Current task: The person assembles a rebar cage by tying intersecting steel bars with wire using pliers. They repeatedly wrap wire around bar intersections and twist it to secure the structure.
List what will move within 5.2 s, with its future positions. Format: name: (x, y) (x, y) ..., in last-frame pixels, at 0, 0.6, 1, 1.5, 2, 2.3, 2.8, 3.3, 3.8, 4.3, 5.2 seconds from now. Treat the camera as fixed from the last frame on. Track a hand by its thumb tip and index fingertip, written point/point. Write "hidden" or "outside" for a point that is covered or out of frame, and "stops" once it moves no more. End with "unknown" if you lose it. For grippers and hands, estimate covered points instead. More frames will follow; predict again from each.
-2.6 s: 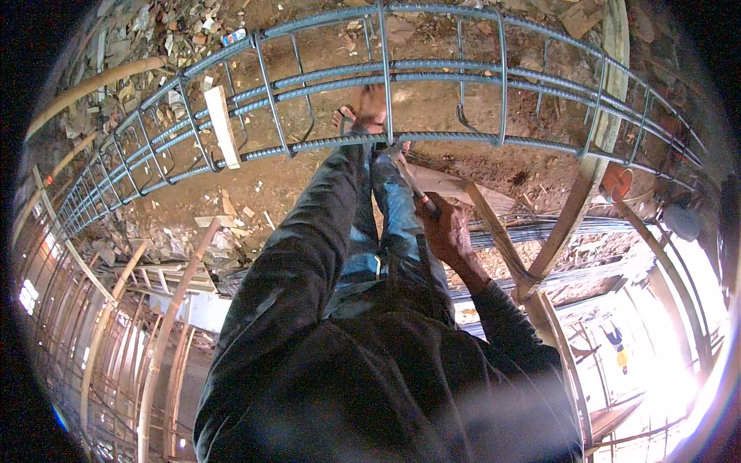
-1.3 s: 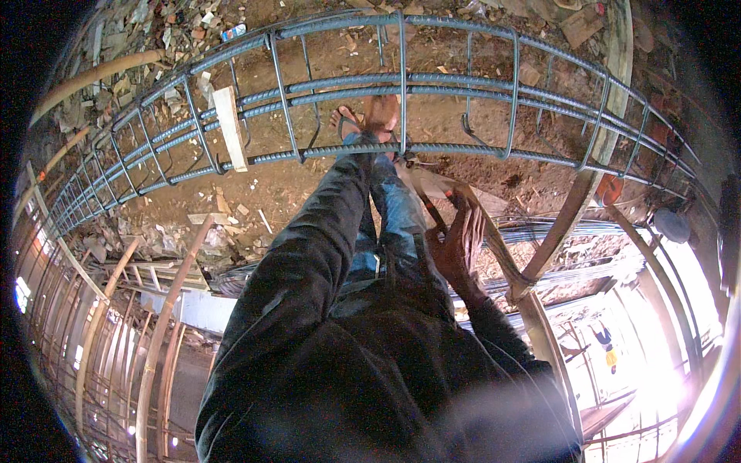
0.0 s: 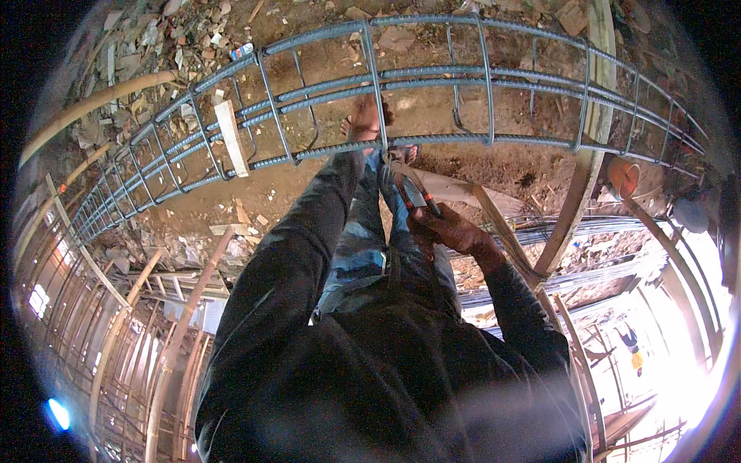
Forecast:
pliers with orange and black handles: (415, 192) (415, 193) (417, 190) (418, 203) (413, 203) (421, 192) (429, 191) (492, 177) (524, 84) stops
thin tie wire: hidden (397, 166) (399, 164) (398, 170) (397, 175) (400, 179) (400, 187) (388, 180) (356, 175) (303, 169) (412, 68)
left hand: (371, 110)/(381, 103) (418, 166)/(429, 162) (426, 164)/(427, 162) (434, 167)/(425, 174) (424, 181)/(413, 177) (420, 180)/(411, 178) (413, 197)/(406, 183) (386, 174)/(395, 168) (214, 163)/(249, 181) (302, 186)/(324, 176) (247, 114)/(220, 113)
right hand: (417, 216)/(407, 222) (422, 233)/(417, 207) (420, 217)/(416, 204) (416, 226)/(413, 216) (423, 211)/(412, 216) (424, 221)/(428, 206) (429, 225)/(423, 214) (474, 204)/(482, 184) (507, 86)/(544, 79) (283, 166)/(289, 148) (423, 25)/(415, 40)

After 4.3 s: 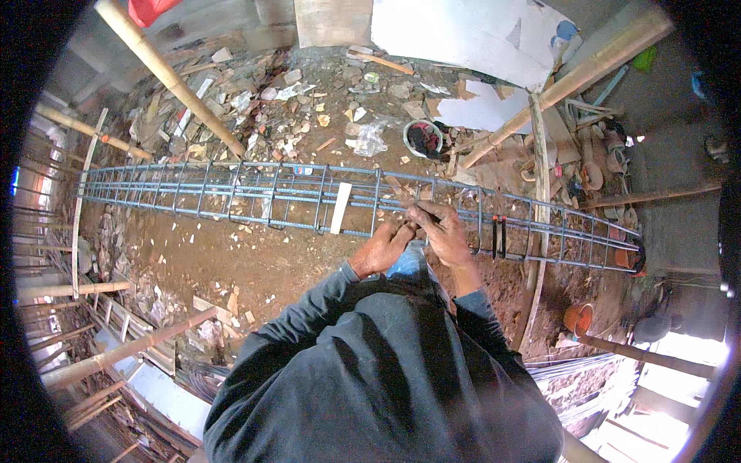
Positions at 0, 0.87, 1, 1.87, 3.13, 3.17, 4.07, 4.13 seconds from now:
thin tie wire: (412, 220) (451, 204) (449, 208) (439, 209) (431, 210) (432, 211) (438, 191) (432, 189)
left hand: (412, 224)/(411, 233) (348, 201)/(331, 191) (340, 207)/(329, 195) (412, 189)/(415, 176) (409, 186)/(412, 171) (410, 183)/(412, 168) (408, 191)/(392, 178) (423, 197)/(411, 188)
right hand: (413, 210)/(408, 210) (461, 185)/(455, 192) (455, 192)/(452, 196) (433, 202)/(437, 206) (440, 204)/(432, 204) (441, 204)/(433, 203) (449, 180)/(441, 175) (450, 173)/(440, 169)

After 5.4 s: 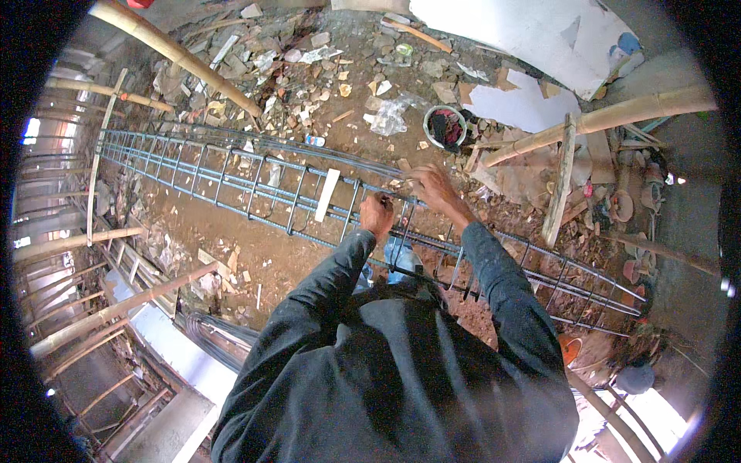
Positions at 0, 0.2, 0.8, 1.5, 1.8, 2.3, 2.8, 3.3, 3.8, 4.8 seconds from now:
thin tie wire: (388, 199) (385, 201) (413, 203) (414, 205) (414, 204) (415, 204) (416, 202) (416, 202) (418, 206) (420, 210)
left hand: (387, 203)/(389, 202) (390, 203)/(389, 203) (418, 226)/(412, 224) (417, 218)/(409, 215) (418, 217)/(410, 215) (416, 221)/(411, 215) (418, 215)/(411, 213) (418, 215)/(411, 214) (421, 217)/(411, 213) (415, 211)/(411, 212)
right hand: (415, 186)/(408, 178) (403, 190)/(400, 187) (428, 187)/(427, 180) (420, 189)/(421, 178) (419, 194)/(423, 181) (420, 195)/(420, 182) (422, 191)/(423, 179) (417, 185)/(418, 175) (426, 203)/(423, 196) (431, 218)/(426, 207)

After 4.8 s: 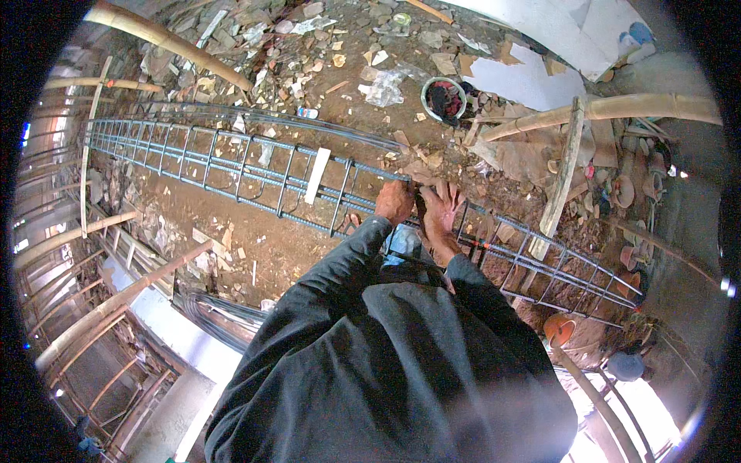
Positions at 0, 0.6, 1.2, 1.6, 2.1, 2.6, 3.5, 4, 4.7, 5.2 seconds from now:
pliers with orange and black handles: (480, 245) (480, 245) (480, 245) (480, 245) (480, 245) (480, 245) (480, 245) (480, 245) (475, 252) (444, 200)
thin tie wire: (416, 189) (414, 185) (412, 184) (412, 184) (412, 184) (407, 192) (412, 171) (419, 171) hidden hidden
left hand: (411, 190)/(407, 191) (413, 195)/(410, 192) (412, 190)/(407, 196) (414, 186)/(410, 191) (410, 190)/(410, 189) (399, 193)/(402, 196) (414, 165)/(411, 161) (419, 165)/(417, 162) (381, 228)/(377, 228) (375, 226)/(373, 220)
right hand: (427, 198)/(422, 186) (418, 192)/(412, 169) (415, 178)/(414, 178) (417, 178)/(414, 171) (417, 178)/(415, 174) (420, 179)/(419, 173) (420, 186)/(423, 174) (400, 206)/(411, 184) (462, 259)/(489, 238) (491, 216)/(492, 196)

